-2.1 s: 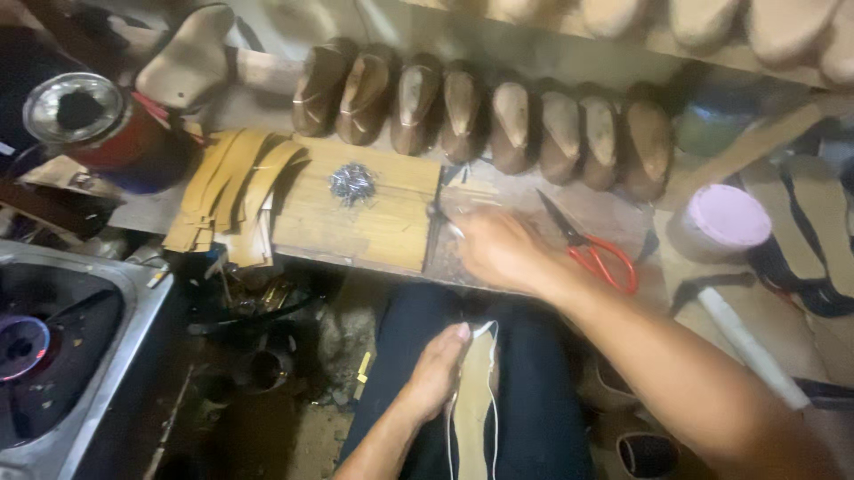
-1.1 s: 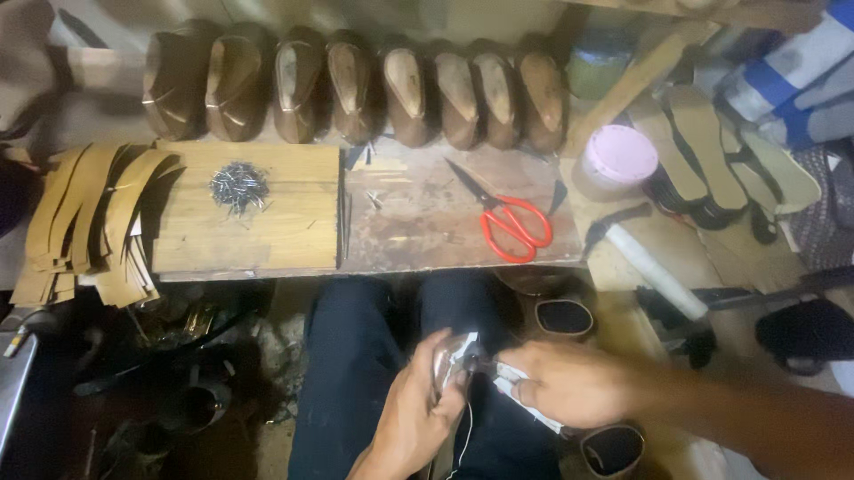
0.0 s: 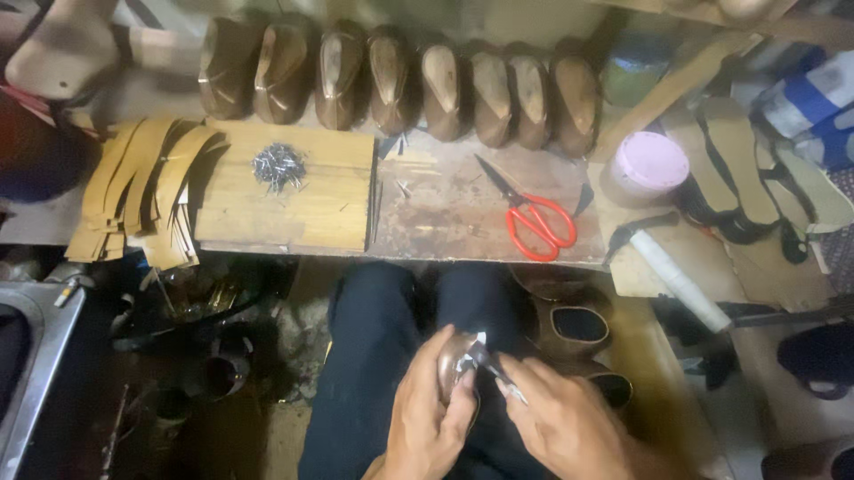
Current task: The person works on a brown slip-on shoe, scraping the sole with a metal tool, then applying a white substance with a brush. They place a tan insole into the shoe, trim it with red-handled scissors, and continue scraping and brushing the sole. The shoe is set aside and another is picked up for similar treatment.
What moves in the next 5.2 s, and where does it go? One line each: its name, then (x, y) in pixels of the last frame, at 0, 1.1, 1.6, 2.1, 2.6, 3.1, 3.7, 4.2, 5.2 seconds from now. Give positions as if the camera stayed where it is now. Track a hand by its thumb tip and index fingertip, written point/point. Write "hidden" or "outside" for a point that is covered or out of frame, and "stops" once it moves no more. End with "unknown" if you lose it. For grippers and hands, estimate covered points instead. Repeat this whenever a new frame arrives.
brown slip-on shoe on a last: (456, 373) (410, 346) (437, 366) (423, 345) (423, 350) (441, 360) (424, 357) (425, 355) (400, 360)
metal pliers with white-wrapped handles: (502, 379) (456, 386) (488, 375) (460, 346) (457, 370) (488, 374) (458, 369) (457, 360) (441, 348)
left hand: (466, 376)/(447, 326) (399, 336)/(410, 304) (437, 377)/(433, 319) (416, 341)/(422, 296) (420, 332)/(429, 307) (441, 372)/(434, 321) (416, 346)/(421, 309) (410, 342)/(416, 301) (385, 352)/(395, 321)
right hand: (507, 400)/(496, 356) (453, 398)/(439, 390) (506, 400)/(471, 372) (472, 367)/(456, 313) (456, 382)/(448, 336) (525, 405)/(475, 350) (457, 383)/(445, 349) (456, 371)/(449, 322) (422, 365)/(427, 334)

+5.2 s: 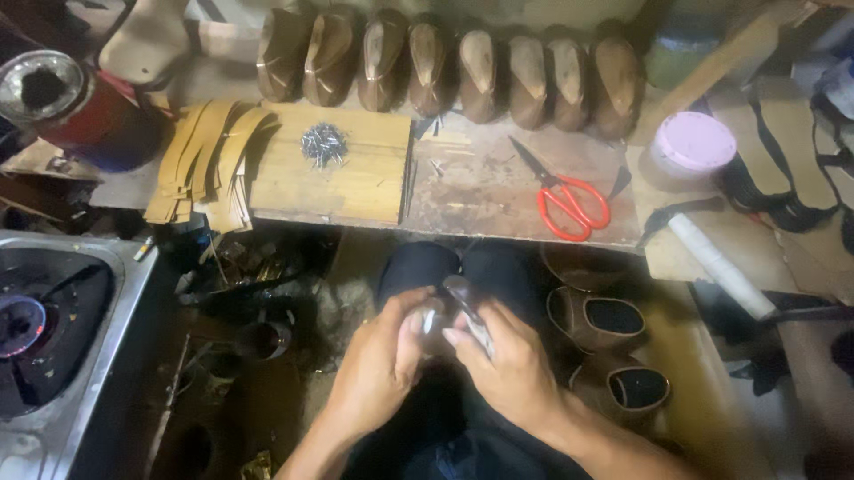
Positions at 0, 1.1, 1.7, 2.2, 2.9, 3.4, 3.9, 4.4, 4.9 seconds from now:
brown slip-on shoe on a last: (432, 328) (454, 328) (461, 339) (462, 339) (457, 341) (450, 342) (448, 343) (445, 345) (447, 350)
metal pliers with white-wrapped handles: (472, 320) (473, 387) (470, 367) (462, 376) (462, 400) (457, 410) (447, 415) (447, 421) (450, 430)
left hand: (419, 318)/(429, 292) (430, 333)/(430, 300) (442, 338)/(447, 306) (436, 350)/(438, 312) (437, 374)/(438, 337) (434, 379)/(436, 341) (430, 380)/(432, 339) (421, 381)/(425, 350) (426, 391)/(429, 360)
right hand: (453, 335)/(459, 305) (475, 397)/(456, 377) (479, 386)/(471, 331) (476, 394)/(465, 340) (472, 427)/(464, 390) (461, 433)/(453, 398) (455, 435)/(451, 381) (446, 440)/(445, 408) (453, 439)/(454, 429)

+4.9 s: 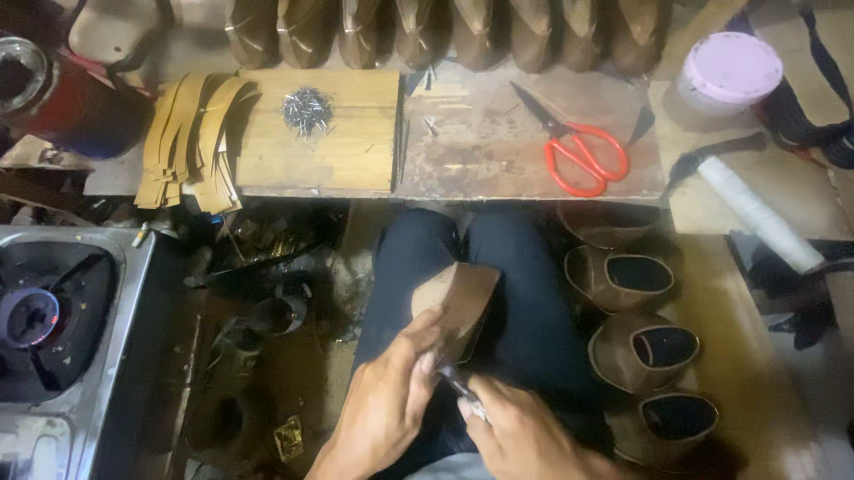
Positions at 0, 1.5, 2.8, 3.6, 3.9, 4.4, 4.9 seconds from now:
brown slip-on shoe on a last: (451, 317) (432, 313) (475, 319) stops
metal pliers with white-wrapped handles: (466, 395) (443, 359) (471, 400) stops
hammer with white handle: (754, 209) (754, 209) (781, 202) (555, 293) (547, 266) (548, 247) (643, 221)
left hand: (430, 361)/(432, 328) (389, 319)/(403, 312) (477, 211)/(503, 249) (488, 219)/(507, 251) (477, 211)/(505, 253) (469, 207)/(507, 247) (455, 206)/(502, 245)
right hand: (464, 407)/(466, 396) (439, 374)/(443, 372) (757, 228)/(779, 216) (548, 316)/(558, 288) (557, 287)/(550, 278) (534, 269)/(541, 259) (597, 235)/(592, 212)

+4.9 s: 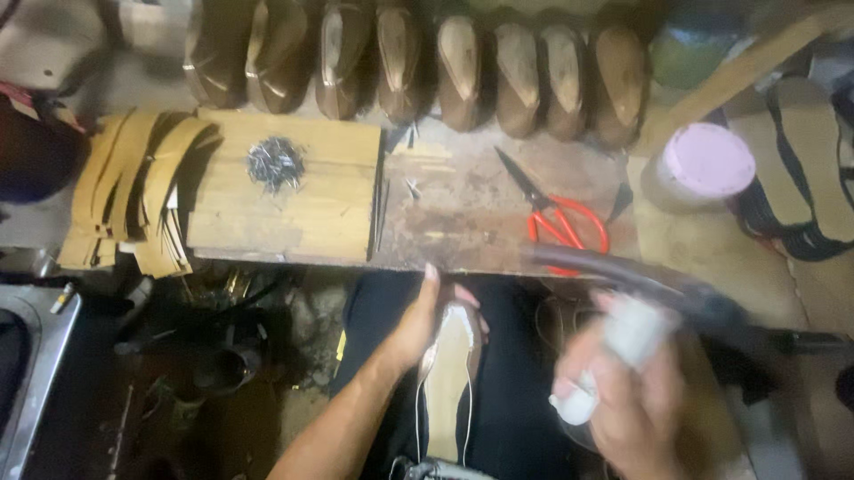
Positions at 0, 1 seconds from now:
hammer with white handle: (624, 340) (529, 359)
right hand: (577, 342)/(571, 311) (519, 380)/(523, 367)

